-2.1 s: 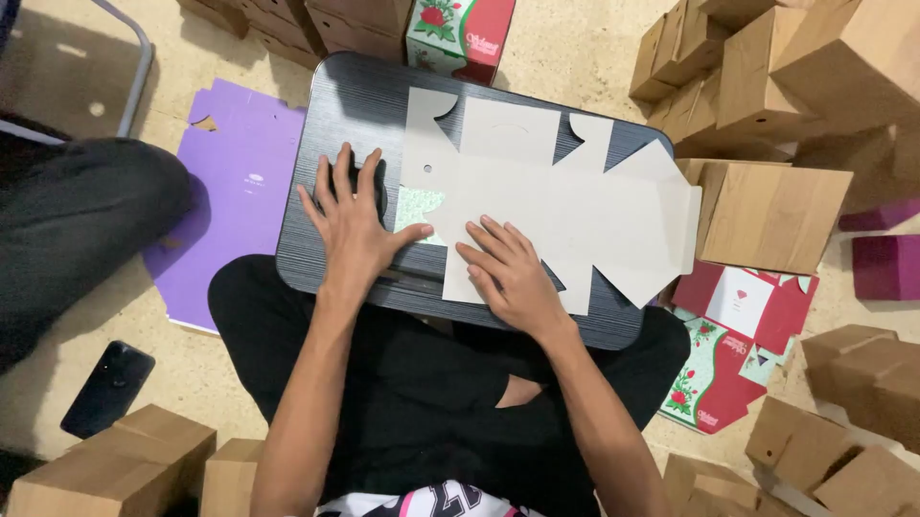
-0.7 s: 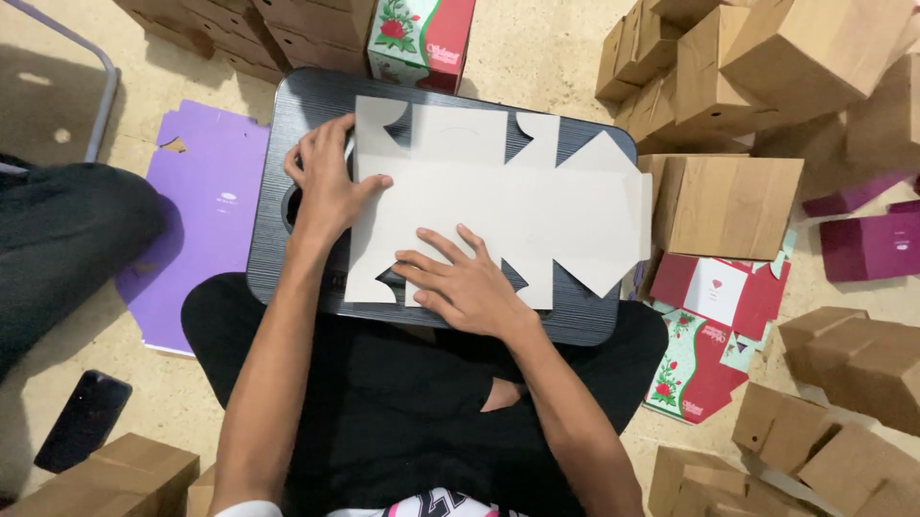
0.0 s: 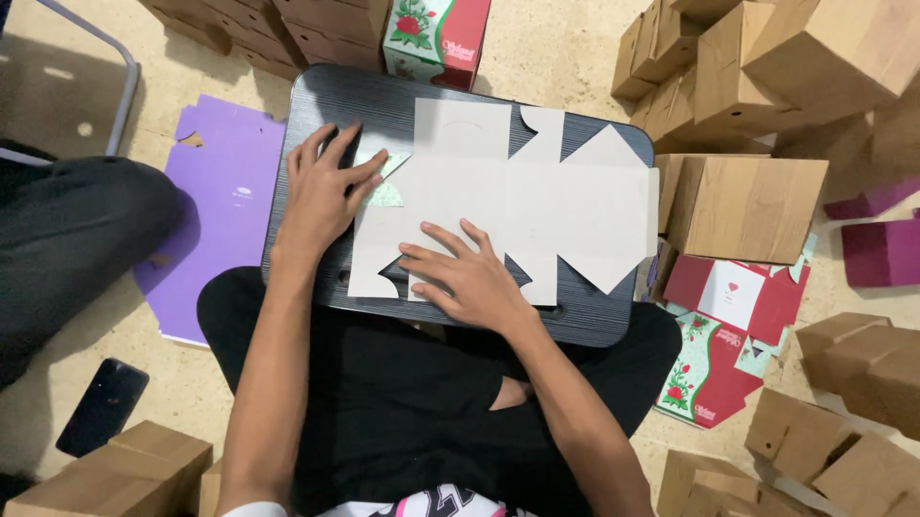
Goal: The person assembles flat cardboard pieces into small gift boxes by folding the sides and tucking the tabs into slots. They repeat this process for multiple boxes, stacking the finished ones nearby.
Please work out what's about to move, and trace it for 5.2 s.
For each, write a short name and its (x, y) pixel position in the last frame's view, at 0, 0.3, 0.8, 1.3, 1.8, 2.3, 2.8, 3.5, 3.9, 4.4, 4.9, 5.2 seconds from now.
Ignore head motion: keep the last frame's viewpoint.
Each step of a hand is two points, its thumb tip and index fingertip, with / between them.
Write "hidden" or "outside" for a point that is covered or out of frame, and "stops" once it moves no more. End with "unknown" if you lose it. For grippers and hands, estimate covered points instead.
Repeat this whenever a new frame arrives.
red and green rose-print cardboard gift box: (496, 205) (495, 204) (494, 205) (495, 205) (497, 206) (494, 206) (498, 203) (498, 200) (498, 197) (496, 192) (503, 191) (505, 189)
left hand: (378, 178)/(387, 159) (397, 182)/(406, 163) (405, 195)/(412, 127) (396, 149)/(397, 128) (426, 167)/(429, 145) (470, 263)/(472, 199) (448, 308)/(470, 267) (449, 237)/(448, 197) (465, 234)/(454, 190) (464, 230)/(449, 187) (465, 233)/(449, 200) (462, 238)/(449, 215)
right hand: (408, 290)/(400, 265) (407, 293)/(399, 266) (410, 298)/(397, 262) (408, 311)/(392, 271) (386, 339)/(365, 283) (555, 298)/(521, 270) (552, 305)/(543, 274) (549, 305)/(548, 266) (572, 266)/(561, 253) (546, 245)/(535, 227) (520, 238)/(513, 222) (499, 238)/(483, 222)

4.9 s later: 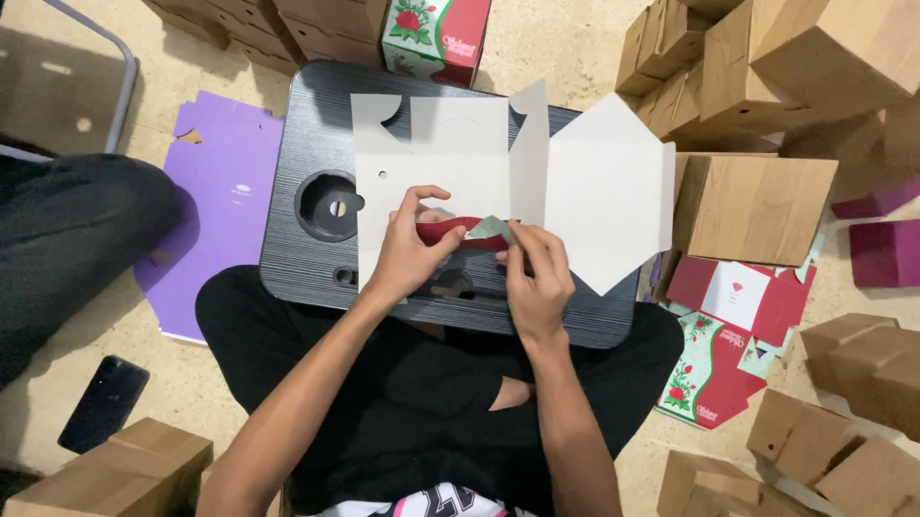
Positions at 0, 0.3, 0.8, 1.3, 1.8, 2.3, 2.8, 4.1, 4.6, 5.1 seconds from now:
red and green rose-print cardboard gift box: (503, 191) (505, 189) (506, 188) (508, 189) (509, 182) (515, 179) (492, 162) (482, 200) (479, 208) (473, 203)
left hand: (465, 234)/(449, 200) (462, 239)/(449, 215) (450, 247)/(419, 198) (349, 289)/(368, 268) (422, 245)/(425, 242) (453, 238)/(463, 239) (440, 277)/(452, 239) (443, 303)/(498, 263) (480, 294)/(487, 296) (463, 278)/(476, 279)
right hand: (520, 239)/(513, 223) (499, 239)/(483, 223) (504, 233)/(488, 213) (494, 229)/(481, 213) (483, 235)/(468, 217) (485, 236)/(468, 222) (506, 230)/(512, 246) (522, 325)/(521, 289) (527, 324)/(523, 307) (580, 336)/(559, 328)

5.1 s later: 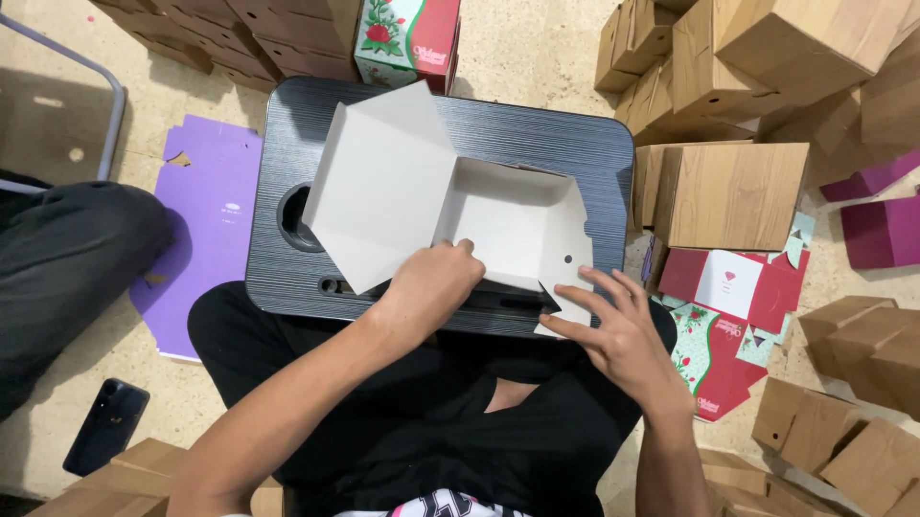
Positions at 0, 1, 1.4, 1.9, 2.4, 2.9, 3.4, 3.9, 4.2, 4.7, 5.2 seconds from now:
red and green rose-print cardboard gift box: (450, 205) (461, 212) (466, 203) (451, 208) (444, 205) (453, 191) (493, 160) (502, 160) (512, 161) (510, 155) (518, 160)
left hand: (445, 279)/(459, 280) (480, 266)/(501, 255) (449, 325)/(478, 279) (460, 289)/(466, 282) (460, 269)/(462, 263) (474, 271)/(486, 256) (448, 209)/(425, 155) (445, 204)/(442, 164) (452, 196)/(451, 156) (398, 150)/(423, 122) (424, 152)/(435, 105)
right hand: (563, 331)/(542, 323) (531, 266)/(515, 251) (530, 262)/(532, 269) (518, 260)/(522, 277) (514, 260)/(519, 276) (502, 269)/(497, 275) (571, 232)/(584, 208) (558, 218)/(575, 189) (561, 210)/(575, 185) (618, 161)/(614, 137) (611, 179)/(612, 139)

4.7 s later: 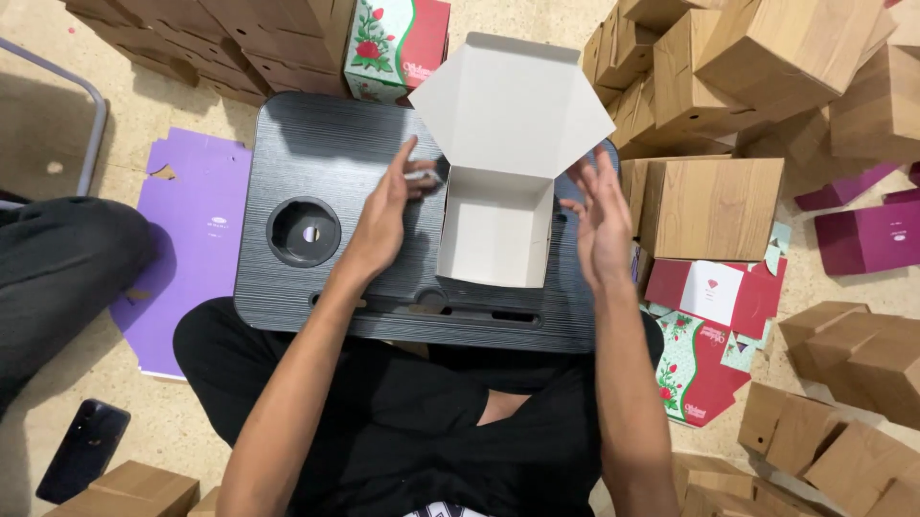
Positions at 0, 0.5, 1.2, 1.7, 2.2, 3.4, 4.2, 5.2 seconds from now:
red and green rose-print cardboard gift box: (502, 172) (510, 178) (518, 209) (510, 213) (496, 209) (494, 206) (463, 181) outside
left hand: (393, 169)/(416, 140) (419, 173)/(429, 126) (455, 244)/(446, 182) (450, 237)/(444, 182) (437, 260)/(436, 195) (440, 227)/(422, 169) (379, 188)/(407, 139) (411, 190)/(435, 188)
right hand: (606, 178)/(602, 153) (601, 196)/(601, 157) (575, 222)/(584, 190) (568, 209)/(588, 167) (547, 267)/(543, 224) (567, 209)/(566, 175) (519, 183)/(521, 145) outside/(462, 9)

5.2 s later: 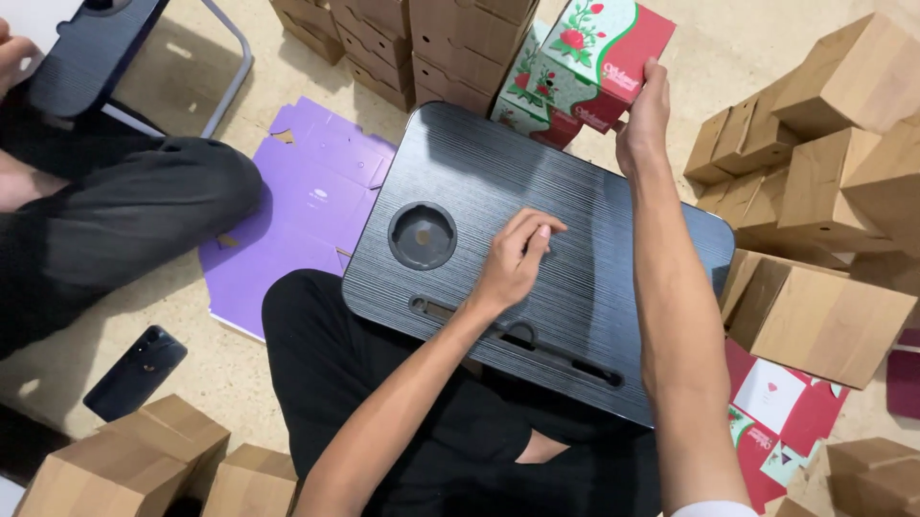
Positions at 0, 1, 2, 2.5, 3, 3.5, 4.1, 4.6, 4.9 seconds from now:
red and green rose-print cardboard gift box: (604, 55) (577, 52) (571, 59) (584, 70) stops
flat red and green rose-print box blank: (762, 414) (762, 414) (762, 414) (762, 414) (762, 414) (762, 414) (762, 414) (794, 466) outside
left hand: (546, 229)/(562, 231) (547, 232)/(562, 231) (548, 231)/(563, 233) (549, 230)/(564, 236) (545, 229)/(563, 238) (560, 236)/(573, 249) (561, 236)/(560, 260) (566, 248)/(558, 268) (568, 249)/(563, 265)
right hand: (651, 65)/(635, 72) (629, 76)/(635, 67) (622, 79)/(624, 70) (642, 88)/(647, 71) (613, 255)/(619, 224) (705, 476)/(713, 473) (717, 509)/outside outside outside

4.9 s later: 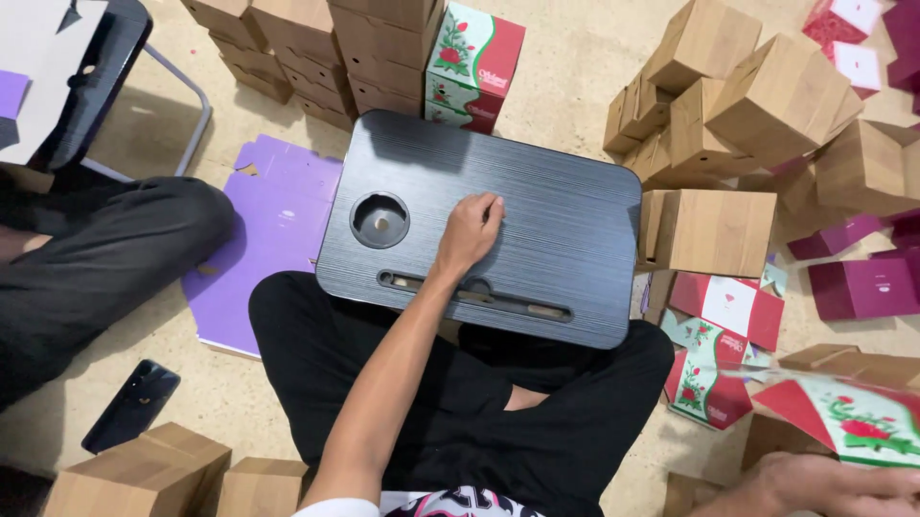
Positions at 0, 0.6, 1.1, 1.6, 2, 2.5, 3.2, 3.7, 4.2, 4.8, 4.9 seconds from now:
flat red and green rose-print box blank: (834, 402) (511, 263) (487, 295) (471, 312) (480, 331) (503, 309) stops
left hand: (502, 201)/(503, 219) (536, 228)/(521, 234) (555, 224)/(546, 232) (482, 228)/(498, 225) (364, 288)/(409, 242) (488, 285)/(495, 262) (515, 216)/(504, 157) (496, 196)/(493, 182) (492, 194)/(491, 183) (492, 196)/(491, 180) (513, 207)/(520, 181)
right hand: (904, 472)/(887, 471) (526, 422)/(516, 416) (635, 360)/(619, 355) (639, 353)/(623, 351) (626, 278)/(617, 269) (528, 169)/(513, 168) (516, 178)/(514, 156) (513, 196)/(501, 184) (502, 218)/(500, 186) (559, 222)/(552, 193) (565, 224)/(557, 196)

